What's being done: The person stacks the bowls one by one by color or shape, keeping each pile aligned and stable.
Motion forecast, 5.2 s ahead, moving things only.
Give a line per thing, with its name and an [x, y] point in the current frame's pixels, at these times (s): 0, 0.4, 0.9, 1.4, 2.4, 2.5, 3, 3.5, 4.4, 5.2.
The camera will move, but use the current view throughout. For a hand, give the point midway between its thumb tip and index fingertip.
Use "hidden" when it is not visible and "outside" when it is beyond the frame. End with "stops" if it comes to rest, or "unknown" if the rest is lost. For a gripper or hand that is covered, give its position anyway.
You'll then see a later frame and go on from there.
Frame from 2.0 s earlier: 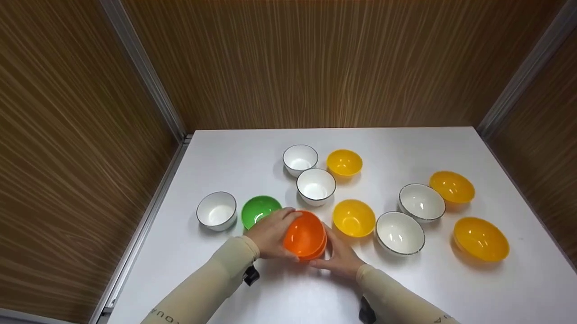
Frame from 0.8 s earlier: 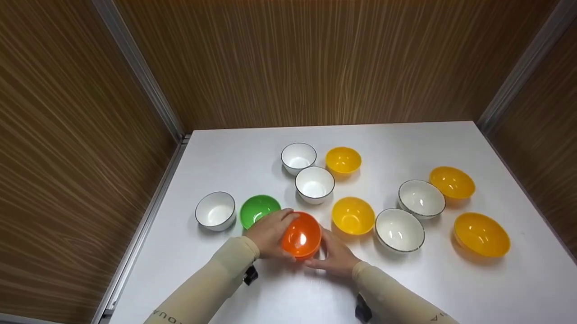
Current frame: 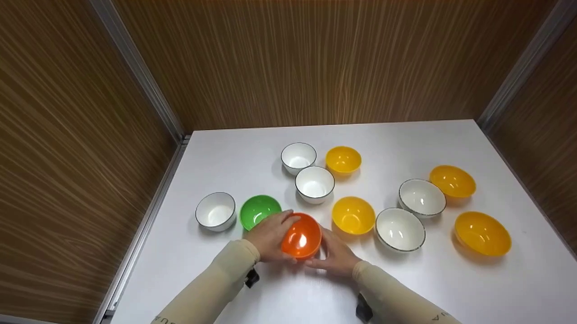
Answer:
left hand: [303, 235] [321, 235] [356, 260] [358, 246] [353, 220] stops
right hand: [311, 240] [313, 241] [340, 247] [368, 205] [368, 201] [369, 201] [369, 203] [391, 188] [472, 206] [466, 219]

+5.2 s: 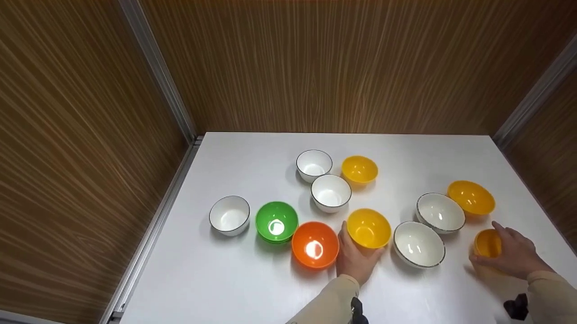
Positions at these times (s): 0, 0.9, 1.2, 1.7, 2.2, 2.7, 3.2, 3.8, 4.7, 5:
yellow plastic bowl: [498, 249] [499, 247] [502, 237] [491, 207] [444, 190] [392, 201] [369, 220] [368, 224] stops
right hand: [487, 237] [488, 235] [493, 225] [481, 199] [435, 184] [383, 197] [357, 215] [357, 220] [362, 225] [363, 219]

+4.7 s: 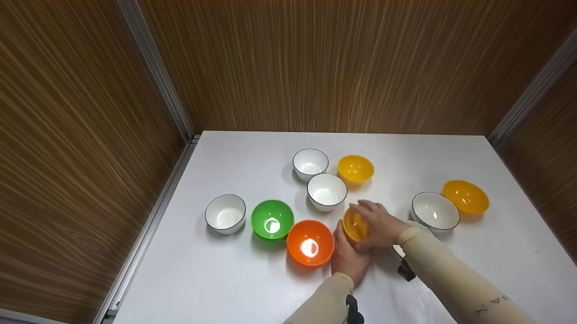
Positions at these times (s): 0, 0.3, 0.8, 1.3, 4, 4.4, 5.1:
yellow plastic bowl: [465, 197] [465, 197] [465, 197] [465, 197] [464, 179] [424, 188] [389, 205]
right hand: [357, 223] [358, 217] [438, 167] unknown

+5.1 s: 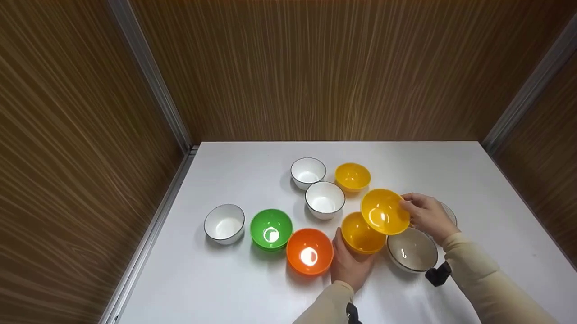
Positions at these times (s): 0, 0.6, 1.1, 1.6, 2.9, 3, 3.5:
yellow plastic bowl: [386, 212] [370, 223] [366, 230] stops
right hand: [401, 199] [386, 206] [382, 213] [380, 214] [376, 213] [377, 203] [378, 183]

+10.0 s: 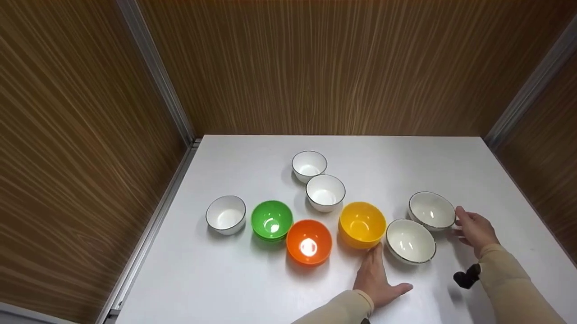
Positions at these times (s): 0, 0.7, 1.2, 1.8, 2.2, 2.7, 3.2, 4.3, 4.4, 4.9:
white bowl with dark rim: [432, 211] [432, 211] [431, 210] [432, 210] [432, 209] [434, 209] hidden [424, 225] [423, 227] [418, 234]
left hand: [401, 258] [405, 251] [405, 246] stops
right hand: [464, 208] [453, 209] [453, 213] [452, 214] [452, 214] [457, 213] unknown

